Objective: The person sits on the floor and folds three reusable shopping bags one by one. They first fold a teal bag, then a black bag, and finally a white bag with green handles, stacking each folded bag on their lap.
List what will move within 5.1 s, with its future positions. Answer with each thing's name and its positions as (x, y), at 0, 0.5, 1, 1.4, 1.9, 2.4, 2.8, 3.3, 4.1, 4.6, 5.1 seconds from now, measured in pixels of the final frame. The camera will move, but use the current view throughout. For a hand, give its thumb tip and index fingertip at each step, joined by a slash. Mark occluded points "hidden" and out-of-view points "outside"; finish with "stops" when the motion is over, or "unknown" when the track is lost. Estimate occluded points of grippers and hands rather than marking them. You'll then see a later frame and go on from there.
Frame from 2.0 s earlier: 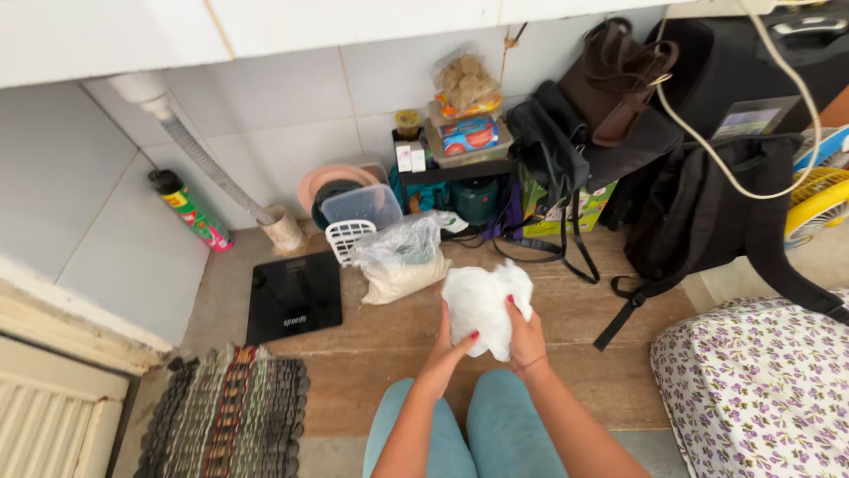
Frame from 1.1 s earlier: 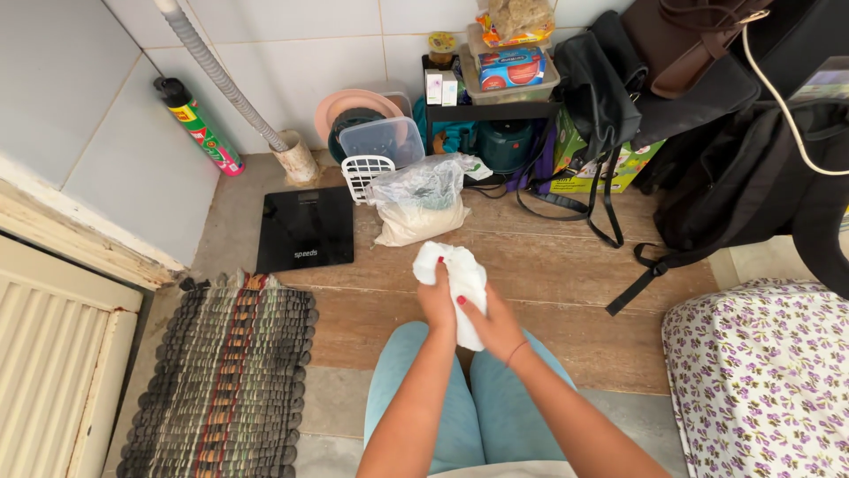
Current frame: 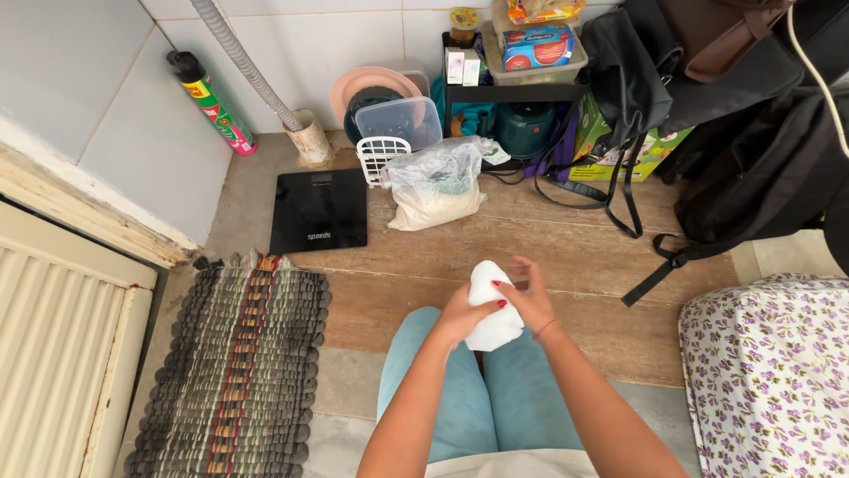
white plastic shopping bag: (492, 307) (473, 298) (463, 290) (455, 289) (449, 273) (445, 290) (432, 317) (423, 311) (447, 331) stops
teal tote bag with tan handles: (467, 118) (467, 118) (467, 118) (467, 118) (467, 118) (467, 118) (467, 118) (467, 118) (467, 118) (467, 118) (459, 76)
left hand: (502, 303)/(498, 284) (472, 295)/(457, 280) (453, 297)/(439, 279) (449, 260)/(437, 248) (455, 212)/(446, 204) (466, 182)/(461, 159) (457, 192)/(453, 170) (450, 198)/(449, 177) (460, 197)/(458, 175) (448, 161)/(445, 136) (438, 170)/(435, 146)
right hand: (497, 284)/(513, 256) (490, 301)/(481, 288) (482, 289)/(475, 284) (462, 286)/(455, 276) (459, 276)/(452, 255) (449, 282)/(439, 257) (440, 304)/(427, 300) (439, 317)/(424, 304) (454, 263)/(450, 266) (474, 129)/(473, 120) (481, 106)/(470, 101)

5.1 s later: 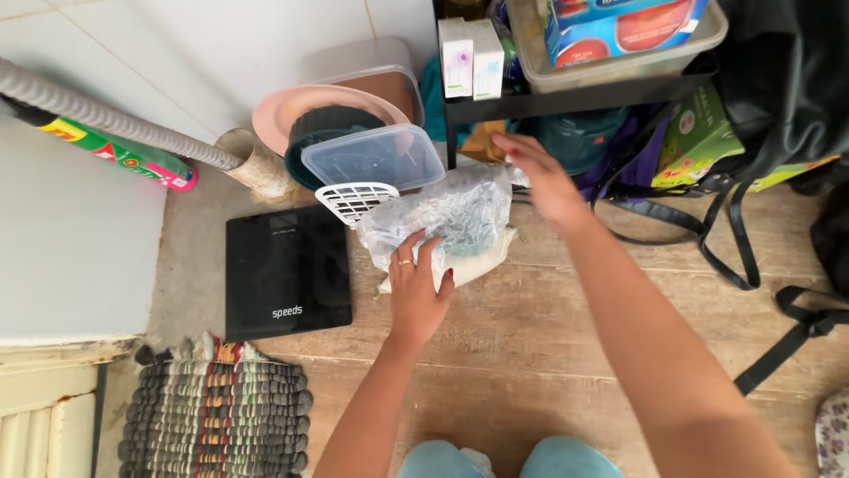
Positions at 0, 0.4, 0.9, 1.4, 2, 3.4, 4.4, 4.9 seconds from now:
teal tote bag with tan handles: (475, 141) (553, 210) (610, 359) outside outside outside outside outside
left hand: (447, 275)/(437, 239) (443, 241)/(481, 229) (519, 373)/(542, 338) (420, 416)/(415, 366) outside/(546, 462) outside outside outside
right hand: (516, 157)/(494, 142) (576, 308)/(544, 309) (756, 396)/(756, 332) outside/(755, 445) outside outside outside outside

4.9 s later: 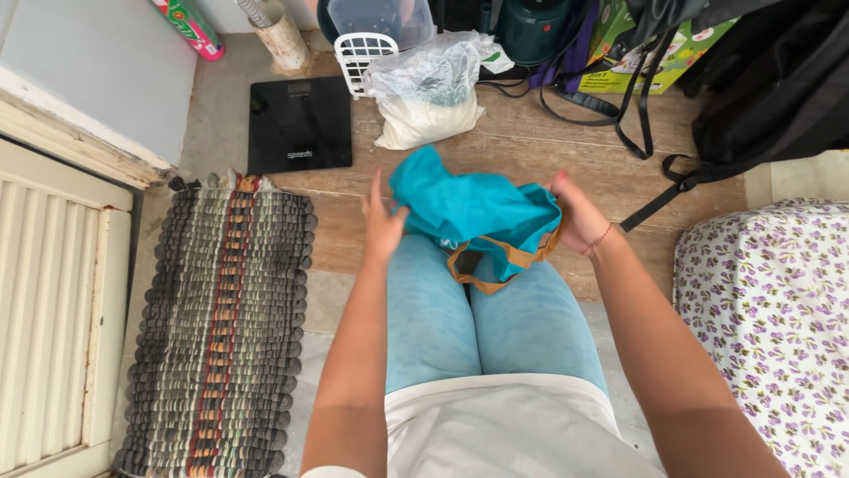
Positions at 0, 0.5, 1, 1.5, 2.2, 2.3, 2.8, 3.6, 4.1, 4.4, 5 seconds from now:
teal tote bag with tan handles: (475, 210) (488, 149) (453, 224) (456, 218) (458, 227) (459, 227) (457, 213) (462, 245) (459, 264) (461, 271) (471, 298)
left hand: (404, 209)/(380, 172) (362, 162)/(364, 140) (406, 266)/(390, 258) (403, 261)/(389, 258) (411, 289)/(404, 265) (413, 294)/(410, 274) (382, 249)/(374, 246) (381, 287)/(381, 283) (383, 280)/(378, 281) (376, 289)/(371, 299) (365, 306)/(350, 305)
right hand: (555, 184)/(538, 189) (624, 154)/(618, 164) (546, 247)/(557, 242) (564, 248)/(558, 248) (558, 275)/(561, 244) (557, 278)/(561, 244) (583, 237)/(585, 222) (611, 263)/(604, 263) (562, 259)/(562, 253) (560, 276)/(565, 281) (580, 282)/(594, 279)

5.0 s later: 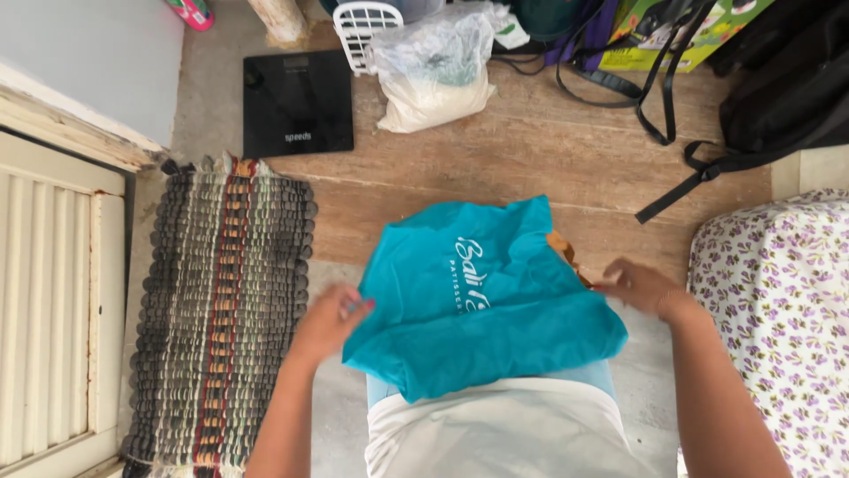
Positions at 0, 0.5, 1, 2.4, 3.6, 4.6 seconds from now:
teal tote bag with tan handles: (480, 299) (472, 298) (484, 293) (479, 297) (494, 325) (494, 331)
left hand: (370, 307)/(355, 304) (397, 227)/(388, 226) (392, 231)/(383, 233) (376, 243)/(378, 235) (438, 322)/(425, 277) (433, 327)/(424, 278)
right hand: (595, 284)/(609, 280) (522, 204)/(544, 209) (549, 186)/(562, 188) (542, 222)/(543, 192) (537, 251)/(538, 250) (638, 247)/(656, 239)

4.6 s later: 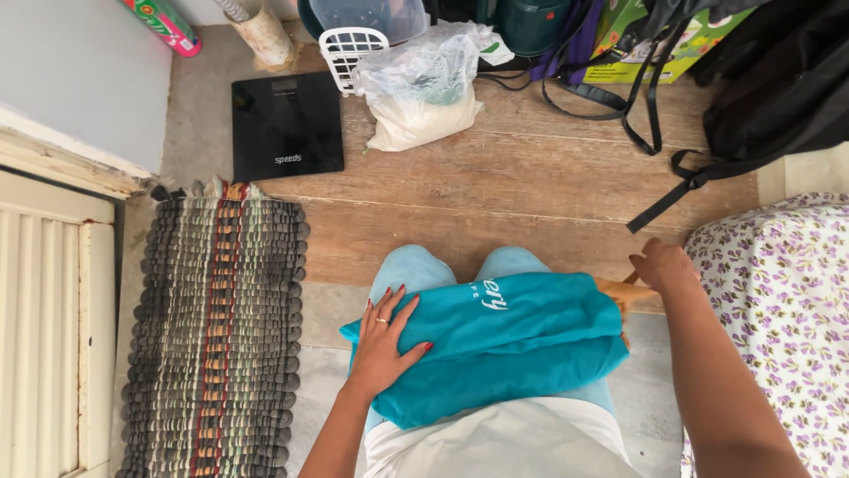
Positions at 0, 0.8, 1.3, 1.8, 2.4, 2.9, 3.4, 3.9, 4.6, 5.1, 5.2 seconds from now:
teal tote bag with tan handles: (491, 345) (487, 344) (487, 345) (518, 339) (522, 340) (531, 338) (539, 332) (541, 318) (542, 343) (545, 342) (549, 342)
left hand: (430, 346)/(418, 297) (394, 340)/(354, 302) (383, 343)/(332, 300) (472, 361)/(477, 320) (436, 356)/(441, 308) (444, 302)/(446, 276) (499, 308)/(497, 300) (494, 307)/(483, 307) (562, 311)/(580, 289) (590, 293)/(584, 291) (598, 293)/(592, 293)
right hand: (630, 253)/(647, 244) (576, 283)/(592, 254) (421, 354)/(409, 308) (448, 370)/(438, 332) (441, 348)/(458, 299) (461, 366)/(455, 320) (533, 335)/(513, 303) (513, 395)/(497, 319) (542, 412)/(504, 360) (535, 415)/(497, 367) (536, 417)/(497, 367)

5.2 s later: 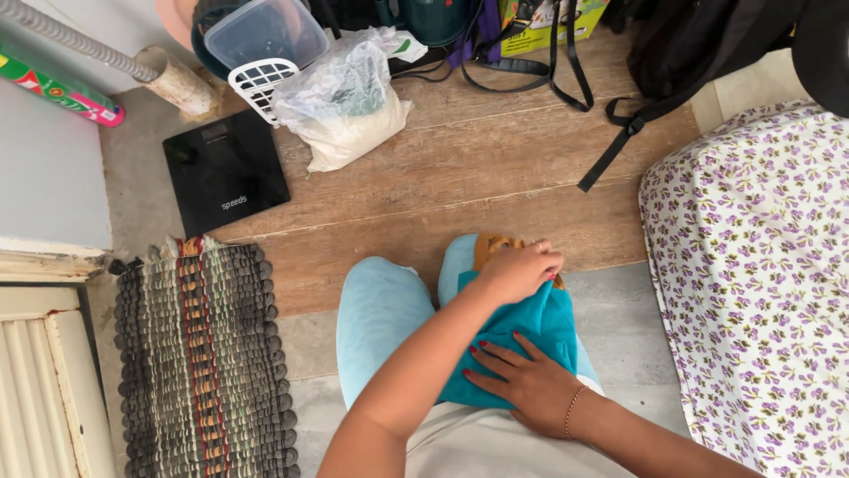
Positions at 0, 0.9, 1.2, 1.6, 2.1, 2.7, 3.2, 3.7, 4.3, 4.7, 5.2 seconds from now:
teal tote bag with tan handles: (513, 335) (522, 302) (514, 295) (497, 270) (567, 255) (594, 237) (491, 306) (451, 308) (460, 268) (435, 211) (403, 179)
left hand: (553, 274)/(547, 275) (493, 276)/(492, 269) (485, 280)/(459, 277) (450, 249)/(471, 263) (481, 251)/(465, 201) (422, 255)/(415, 241) (477, 249)/(486, 247) (465, 258)/(487, 248) (401, 242)/(421, 227) (410, 194)/(397, 184) (383, 170)/(370, 169)
right hand: (514, 413)/(466, 373) (533, 275)/(534, 259) (490, 327)/(481, 270) (525, 305)/(508, 264) (586, 225)/(560, 215) (620, 214)/(594, 200) (510, 278)/(482, 269) (465, 287)/(498, 251) (474, 247)/(472, 242) (424, 193)/(429, 174) (409, 169)/(404, 153)

